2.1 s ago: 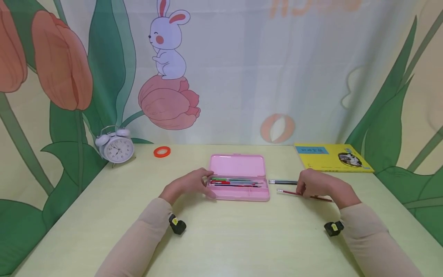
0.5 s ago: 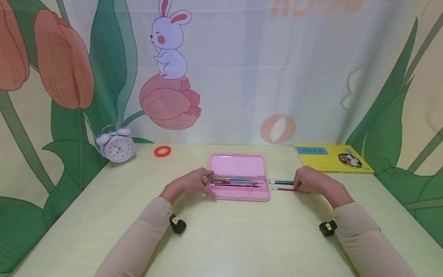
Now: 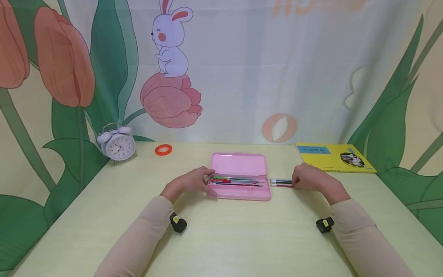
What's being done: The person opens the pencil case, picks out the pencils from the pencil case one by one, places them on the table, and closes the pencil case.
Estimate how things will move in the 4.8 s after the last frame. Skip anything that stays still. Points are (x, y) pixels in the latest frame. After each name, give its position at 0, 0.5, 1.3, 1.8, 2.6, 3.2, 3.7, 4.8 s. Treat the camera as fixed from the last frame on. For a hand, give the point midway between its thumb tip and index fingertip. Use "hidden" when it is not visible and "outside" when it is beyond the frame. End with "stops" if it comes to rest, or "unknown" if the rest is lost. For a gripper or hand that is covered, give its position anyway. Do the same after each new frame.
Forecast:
right hand: (288, 184) (287, 183) (287, 181) (275, 174) (255, 175) (252, 177) (246, 176) (236, 174)

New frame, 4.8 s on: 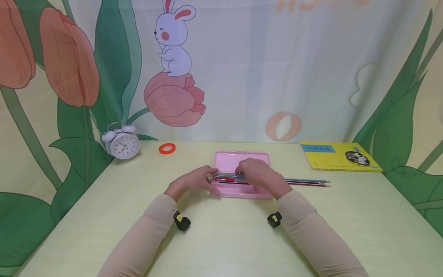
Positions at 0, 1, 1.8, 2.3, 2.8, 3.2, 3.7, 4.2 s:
teal pencil: (241, 175) (286, 171) (305, 175) (308, 189) (309, 191) (308, 189) (304, 187) (302, 186)
right hand: (239, 173) (283, 172) (301, 176) (304, 185) (304, 187) (301, 183) (297, 182) (296, 181)

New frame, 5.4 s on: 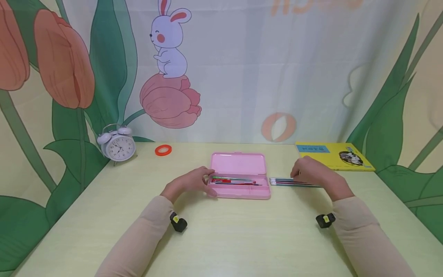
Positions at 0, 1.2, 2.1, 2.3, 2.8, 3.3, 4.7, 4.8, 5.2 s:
dark blue pencil: (237, 184) (237, 184) (235, 177) (235, 175) (234, 176) (234, 175) (235, 176) (237, 176) (246, 173)
right hand: (286, 176) (253, 178) (245, 174) (241, 172) (233, 174) (233, 175) (234, 175) (235, 174) (246, 173)

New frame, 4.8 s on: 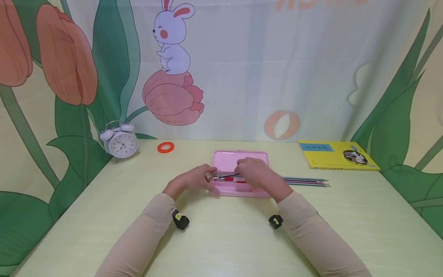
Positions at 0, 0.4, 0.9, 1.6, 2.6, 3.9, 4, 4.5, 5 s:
dark blue pencil: (239, 174) (249, 172) (290, 170) (307, 195) (306, 197) (302, 187) stops
right hand: (238, 172) (248, 171) (280, 170) (295, 190) (294, 191) (293, 183) stops

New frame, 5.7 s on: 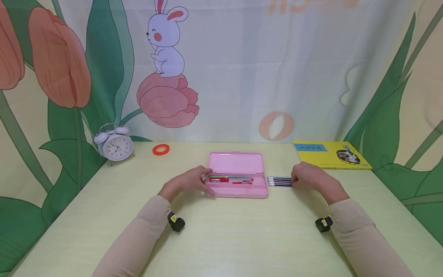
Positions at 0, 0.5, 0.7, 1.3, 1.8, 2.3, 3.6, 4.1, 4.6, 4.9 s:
right hand: (287, 182) (288, 182) (289, 182) (283, 180) (254, 175) (250, 183) (253, 165) (254, 163) stops

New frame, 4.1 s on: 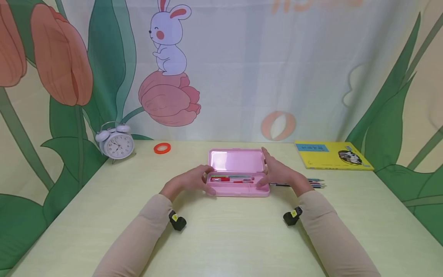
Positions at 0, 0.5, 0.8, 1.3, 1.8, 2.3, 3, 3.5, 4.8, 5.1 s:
left hand: (216, 178) (212, 169) stops
right hand: (256, 163) (258, 161) (258, 162) (259, 162) (258, 168) (255, 168) (254, 176) stops

